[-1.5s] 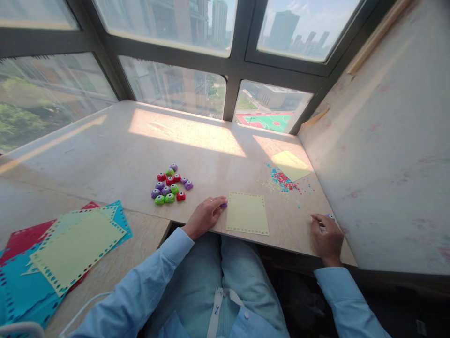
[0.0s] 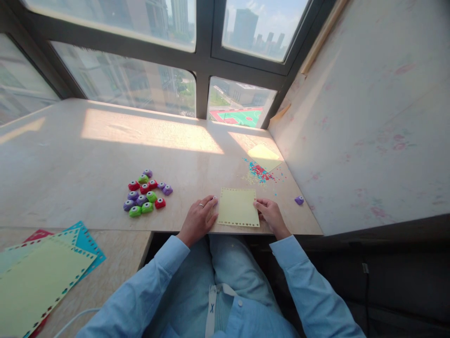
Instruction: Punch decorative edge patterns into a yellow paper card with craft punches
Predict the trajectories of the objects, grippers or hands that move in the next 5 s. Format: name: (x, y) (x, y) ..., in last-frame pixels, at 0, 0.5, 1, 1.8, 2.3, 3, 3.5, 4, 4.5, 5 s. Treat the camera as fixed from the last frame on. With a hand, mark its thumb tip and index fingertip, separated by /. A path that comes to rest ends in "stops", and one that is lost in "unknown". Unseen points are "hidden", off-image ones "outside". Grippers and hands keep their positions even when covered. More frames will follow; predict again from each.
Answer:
yellow paper card with punched edges: (238, 207) (236, 208) (236, 208) (236, 208) (236, 208) (236, 208) (236, 208) (236, 208) (232, 206) (227, 204)
right hand: (252, 202)/(250, 202) (243, 242)/(238, 239) (235, 247)/(231, 245) (235, 247)/(231, 249) (248, 235)/(248, 238) (265, 189)/(265, 189) (269, 190)/(273, 190) (256, 209)/(256, 201) (258, 208)/(254, 205) (245, 203)/(241, 203)

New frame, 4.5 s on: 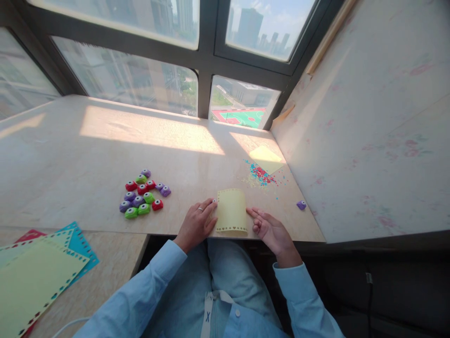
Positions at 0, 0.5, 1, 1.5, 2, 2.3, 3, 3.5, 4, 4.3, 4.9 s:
yellow paper card with punched edges: (231, 210) (227, 208) (225, 206) (223, 206) (222, 205) (221, 222) (201, 272) (204, 274) (231, 257) (253, 208) (239, 209)
right hand: (259, 213)/(255, 210) (246, 207)/(241, 207) (238, 205)/(234, 203) (240, 205)/(237, 201) (234, 203)/(230, 201) (234, 203)/(230, 203) (221, 234)/(219, 227) (217, 259)/(216, 242) (251, 244)/(251, 245) (267, 217)/(266, 215) (254, 211)/(252, 211)

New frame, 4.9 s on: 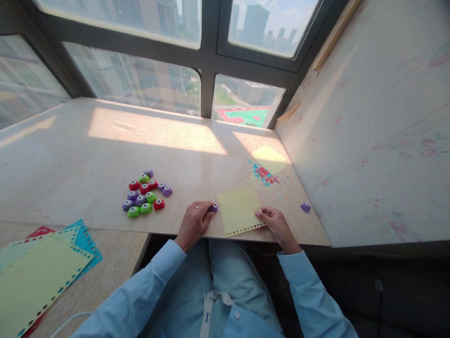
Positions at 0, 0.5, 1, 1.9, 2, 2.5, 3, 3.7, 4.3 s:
right hand: (255, 212)/(254, 211) (252, 213)/(250, 213) (249, 213)/(247, 212) (232, 214)/(228, 204) stops

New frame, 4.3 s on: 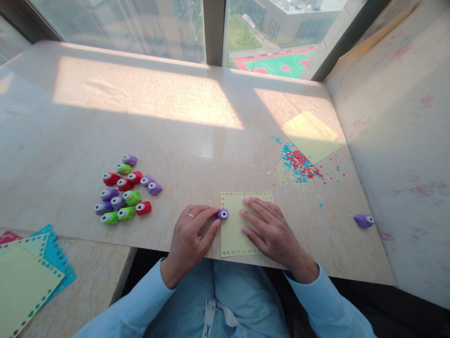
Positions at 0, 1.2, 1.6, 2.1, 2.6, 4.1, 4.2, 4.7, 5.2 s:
left hand: (217, 221)/(220, 211) (210, 203)/(203, 206) (210, 201)/(209, 202) (214, 194)/(210, 199) (257, 205)/(256, 213) (267, 208)/(274, 212) (267, 209)/(274, 212) (273, 215)/(283, 218) (277, 220)/(271, 210)
right hand: (247, 229)/(240, 215) (273, 210)/(266, 207) (274, 210)/(266, 207) (277, 209)/(269, 206) (279, 212)/(271, 210) (285, 219)/(277, 213) (283, 219)/(276, 213) (279, 216)/(275, 213) (283, 214)/(279, 212)

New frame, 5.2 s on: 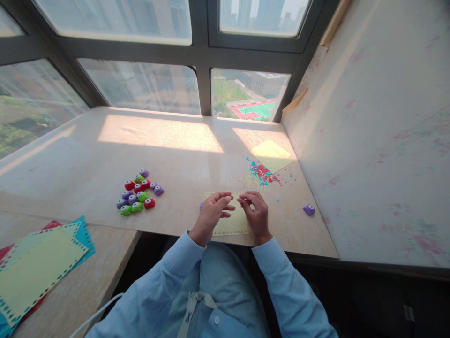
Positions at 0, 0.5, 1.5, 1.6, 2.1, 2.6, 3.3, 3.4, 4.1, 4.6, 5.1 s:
left hand: (232, 197)/(232, 195) (193, 191)/(193, 190) (182, 202)/(184, 201) (181, 203)/(184, 201) (182, 205)/(186, 202) (183, 205)/(186, 202) (183, 205)/(187, 203) (183, 205)/(187, 203) (183, 205)/(187, 203) (183, 205)/(187, 203) (187, 205)/(190, 203)
right hand: (241, 198)/(239, 198) (242, 198)/(241, 198) (245, 193)/(247, 193) (245, 193)/(247, 193) (247, 194)/(249, 193) (247, 194)/(249, 194) (247, 195)/(249, 195) (247, 195)/(248, 195) (262, 190)/(266, 191) (264, 189)/(264, 194) (254, 190)/(254, 195)

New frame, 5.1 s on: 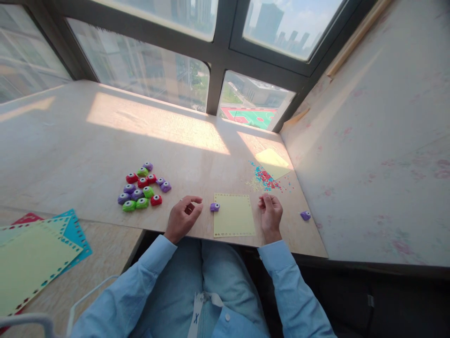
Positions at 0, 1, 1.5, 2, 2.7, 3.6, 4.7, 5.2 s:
left hand: (202, 205)/(201, 203) (210, 200)/(200, 207) (207, 199)/(200, 207) (203, 202)/(197, 210) (222, 198)/(205, 208) (223, 201)/(206, 209) unknown
right hand: (265, 194)/(263, 199) (259, 196)/(255, 202) (258, 197)/(255, 202) (258, 198)/(255, 203) (258, 197)/(256, 202) (257, 204)/(255, 201) (254, 202)/(250, 202) (252, 203)/(247, 203)

